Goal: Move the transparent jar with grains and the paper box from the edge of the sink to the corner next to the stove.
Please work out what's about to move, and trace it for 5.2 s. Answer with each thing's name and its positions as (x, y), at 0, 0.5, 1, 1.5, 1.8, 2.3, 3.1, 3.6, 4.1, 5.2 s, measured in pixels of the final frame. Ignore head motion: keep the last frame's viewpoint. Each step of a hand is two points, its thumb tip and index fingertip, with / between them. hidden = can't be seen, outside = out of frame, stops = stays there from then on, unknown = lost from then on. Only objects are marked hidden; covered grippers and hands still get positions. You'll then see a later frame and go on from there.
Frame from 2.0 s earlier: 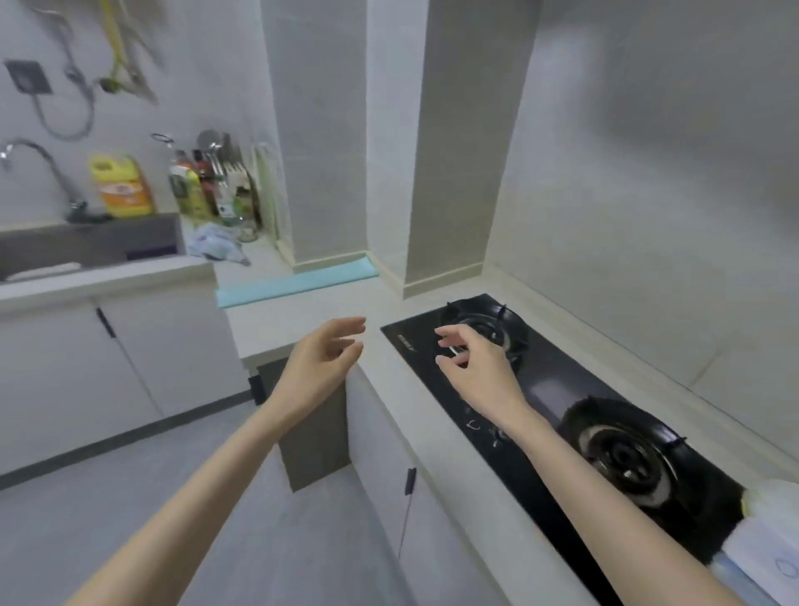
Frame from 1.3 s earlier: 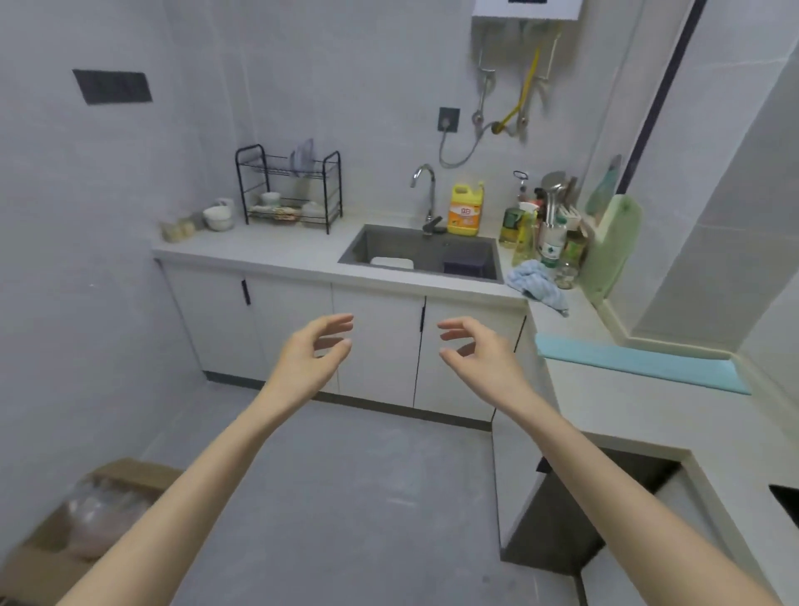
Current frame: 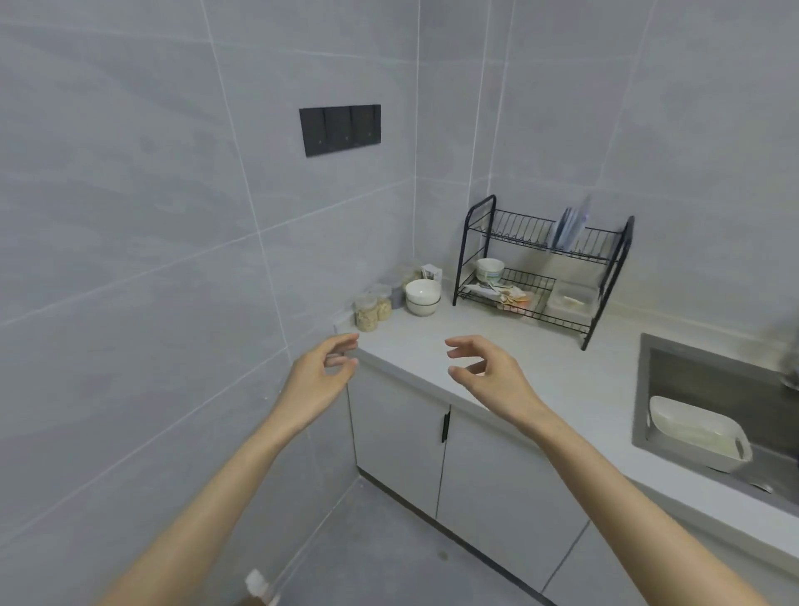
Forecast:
transparent jar with grains: (366, 315) (366, 315) (366, 305) (368, 313) (373, 307) (428, 283) (785, 435) hidden hidden hidden
transparent jar with grains: (381, 304) (381, 304) (381, 296) (385, 306) (397, 297) (452, 275) outside hidden hidden hidden
left hand: (355, 358)/(359, 334) (357, 301)/(352, 283) (371, 293)/(366, 281) (375, 297)/(367, 292) (376, 295)/(369, 286) (421, 275)/(423, 257) (778, 428)/outside unknown
right hand: (451, 367)/(445, 343) (406, 296)/(402, 281) (385, 290)/(380, 278) (381, 300)/(379, 283) (388, 293)/(390, 274) (440, 273)/(456, 251) outside unknown

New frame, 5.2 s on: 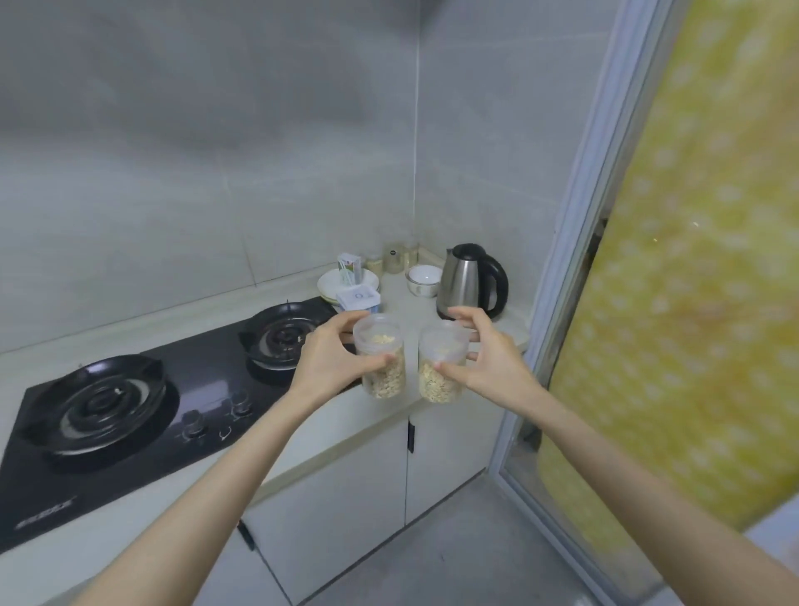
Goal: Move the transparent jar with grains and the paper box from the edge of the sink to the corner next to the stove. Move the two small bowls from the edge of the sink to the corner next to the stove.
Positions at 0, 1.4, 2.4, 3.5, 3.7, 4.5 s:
transparent jar with grains: (380, 356) (385, 280) (387, 290) (387, 290) hidden hidden
transparent jar with grains: (442, 362) (394, 247) (391, 254) (407, 245) hidden hidden
left hand: (396, 360)/(376, 315) (393, 275)/(378, 265) (382, 266)/(374, 258) (225, 371)/(201, 362) (130, 548)/(81, 539) unknown
right hand: (432, 365)/(449, 309) (391, 254)/(393, 241) (388, 255)/(382, 247) (263, 334)/(240, 331) (194, 454)/(151, 460) unknown

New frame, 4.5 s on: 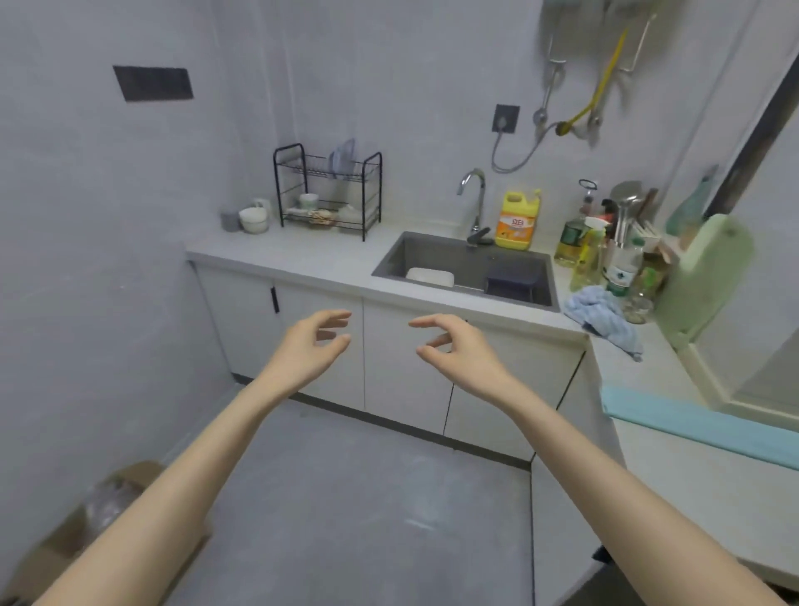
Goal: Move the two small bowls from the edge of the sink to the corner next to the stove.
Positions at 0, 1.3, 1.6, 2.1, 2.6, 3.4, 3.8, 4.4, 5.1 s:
two stacked small white bowls: (253, 220) (253, 220) (253, 220) (253, 220) (255, 218) (268, 215) (297, 214) (357, 232) (463, 300)
left hand: (348, 333)/(352, 309) (203, 196)/(205, 190) (213, 198)/(215, 196) (226, 203)/(228, 213) (242, 215)/(245, 221) (255, 209)/(255, 214) (285, 205)/(287, 215) (351, 218)/(354, 229) (465, 278)/(472, 303)
right hand: (419, 346)/(408, 323) (249, 196)/(247, 187) (253, 195)/(253, 192) (262, 203)/(264, 206) (263, 210)/(262, 217) (275, 207)/(275, 215) (303, 208)/(304, 215) (358, 228)/(365, 238) (457, 294)/(468, 313)

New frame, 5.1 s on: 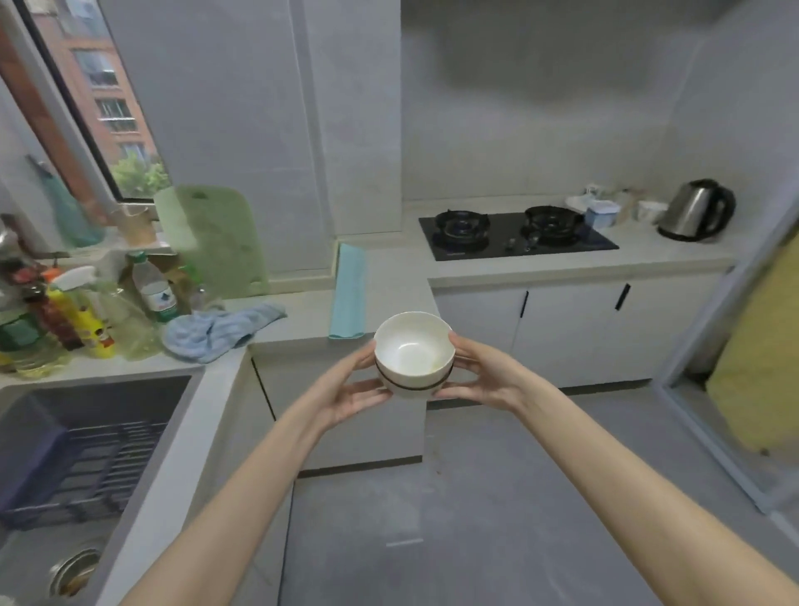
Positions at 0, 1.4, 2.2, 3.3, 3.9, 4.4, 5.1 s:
two stacked small white bowls: (413, 354) (657, 208) (655, 207) (624, 220) (627, 217) (627, 217) hidden
left hand: (382, 347)/(385, 361) (644, 193)/(634, 210) (643, 199)/(639, 213) (617, 214)/(615, 224) (620, 207)/(615, 210) (615, 187)/(608, 187) (621, 294)/(605, 291)
right hand: (441, 339)/(434, 345) (680, 201)/(670, 212) (670, 203)/(666, 207) (634, 218)/(633, 220) (645, 202)/(637, 204) (624, 184)/(614, 184) (593, 258)/(581, 261)

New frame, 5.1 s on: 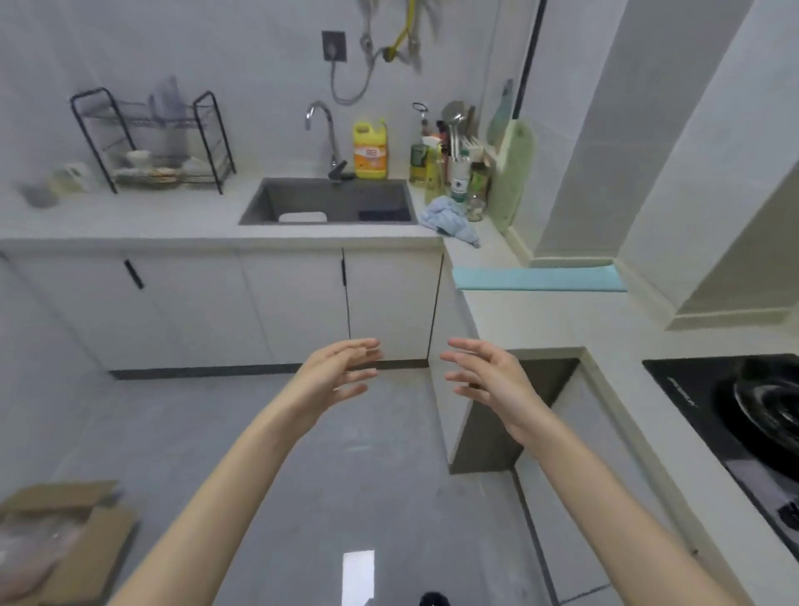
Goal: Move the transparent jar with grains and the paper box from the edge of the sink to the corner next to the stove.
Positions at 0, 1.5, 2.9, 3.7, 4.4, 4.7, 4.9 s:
translucent jar with dark contents: (37, 194) (37, 194) (32, 182) (44, 168) (126, 151) (166, 160) (191, 170)
small green and white carton: (80, 177) (80, 177) (70, 171) (80, 168) (157, 162) (190, 174) (206, 190)
left hand: (364, 351)/(379, 345) (4, 161)/(8, 159) (37, 182)/(25, 174) (46, 167)/(42, 158) (119, 149)/(128, 136) (154, 157)/(168, 141) (174, 164)/(194, 146)
right hand: (454, 351)/(449, 339) (69, 151)/(64, 150) (64, 171)/(69, 163) (74, 160)/(73, 151) (143, 146)/(149, 138) (170, 154)/(178, 145) (182, 166)/(193, 158)

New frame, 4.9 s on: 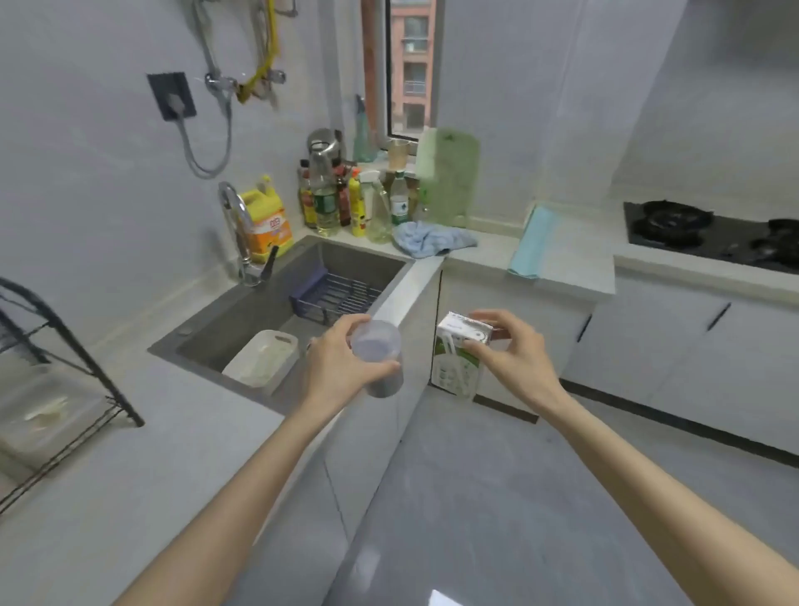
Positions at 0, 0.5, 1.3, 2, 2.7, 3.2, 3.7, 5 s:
translucent jar with dark contents: (377, 357) (594, 290) outside outside outside outside outside hidden
small green and white carton: (459, 355) (674, 317) outside outside outside outside outside outside
left hand: (402, 361)/(374, 316) (610, 303)/(595, 263) outside outside outside outside outside outside
right hand: (466, 340)/(468, 317) (677, 316)/(689, 297) outside outside outside outside outside outside

